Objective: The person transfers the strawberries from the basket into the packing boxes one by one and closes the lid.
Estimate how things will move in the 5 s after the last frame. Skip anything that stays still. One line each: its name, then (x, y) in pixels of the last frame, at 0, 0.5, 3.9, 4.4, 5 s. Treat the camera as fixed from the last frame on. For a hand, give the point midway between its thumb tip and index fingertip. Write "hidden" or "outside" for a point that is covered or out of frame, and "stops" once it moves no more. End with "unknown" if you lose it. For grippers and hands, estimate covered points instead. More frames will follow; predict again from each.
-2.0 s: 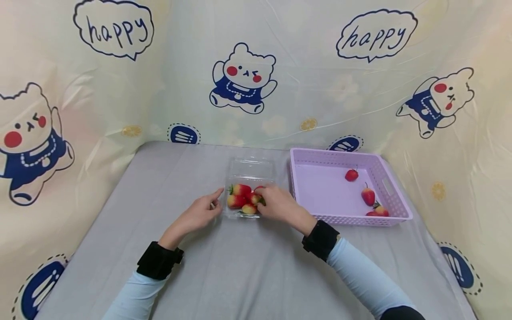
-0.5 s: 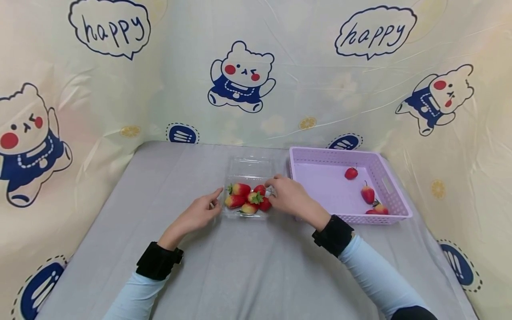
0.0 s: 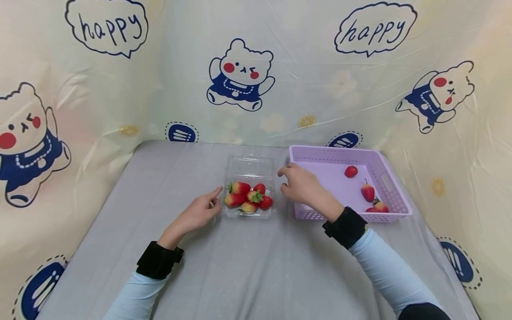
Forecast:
red strawberry with pale top: (367, 192) (367, 192) (360, 197) (357, 197) (355, 198)
right hand: (273, 182) (292, 175) (350, 191) unknown

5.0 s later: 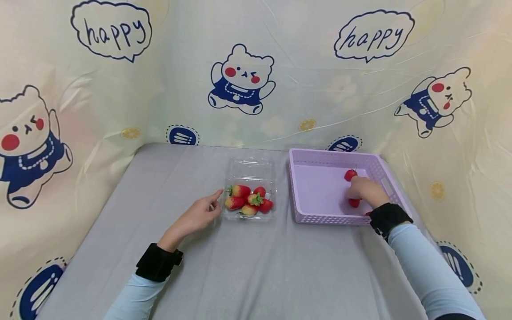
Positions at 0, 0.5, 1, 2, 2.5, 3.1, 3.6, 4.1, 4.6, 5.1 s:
red strawberry with pale top: (354, 201) (350, 198) (343, 196) (328, 185) (320, 183) (308, 183) (292, 183) (273, 192) (263, 198) (259, 203)
right hand: (344, 195) (338, 192) (333, 188) (320, 186) (311, 185) (298, 184) (281, 183) (261, 195) (253, 200) (250, 206)

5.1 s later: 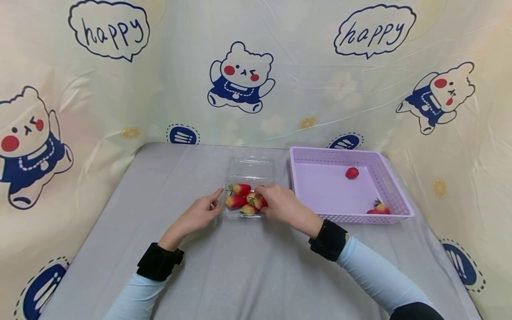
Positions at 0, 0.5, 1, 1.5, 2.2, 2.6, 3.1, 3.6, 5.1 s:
right hand: (250, 205) (251, 206) (252, 209) (251, 210) (253, 206) (259, 201) (265, 198) (281, 194) (329, 196)

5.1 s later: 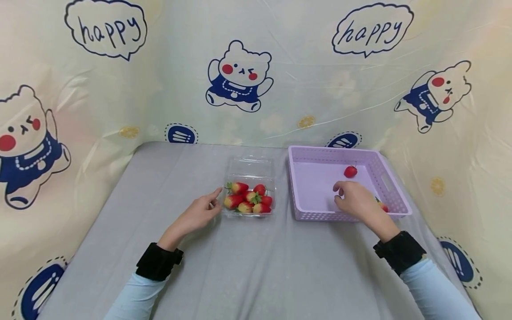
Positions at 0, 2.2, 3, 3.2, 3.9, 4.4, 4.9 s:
deep red strawberry: hidden hidden hidden (353, 194) (344, 190) (338, 187) (329, 186)

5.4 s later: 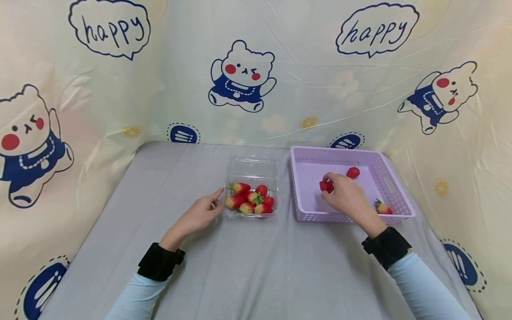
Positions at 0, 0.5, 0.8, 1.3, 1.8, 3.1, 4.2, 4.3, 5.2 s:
deep red strawberry: (326, 186) (319, 185) (316, 185) (307, 187) (293, 187) (255, 200) (250, 205) stops
right hand: (316, 188) (309, 187) (305, 186) (296, 188) (283, 190) (246, 204) stops

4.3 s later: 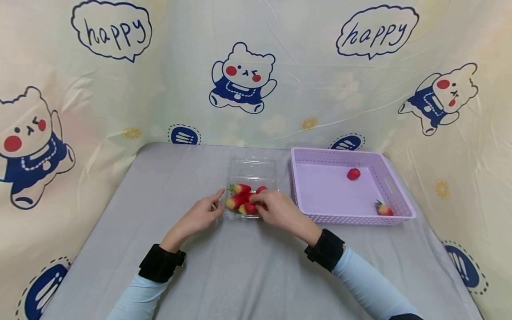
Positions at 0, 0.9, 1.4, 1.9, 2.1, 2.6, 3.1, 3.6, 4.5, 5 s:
right hand: (245, 206) (246, 207) (247, 207) (248, 206) (249, 206) (258, 200) (276, 191) (301, 191) (328, 195) (340, 198)

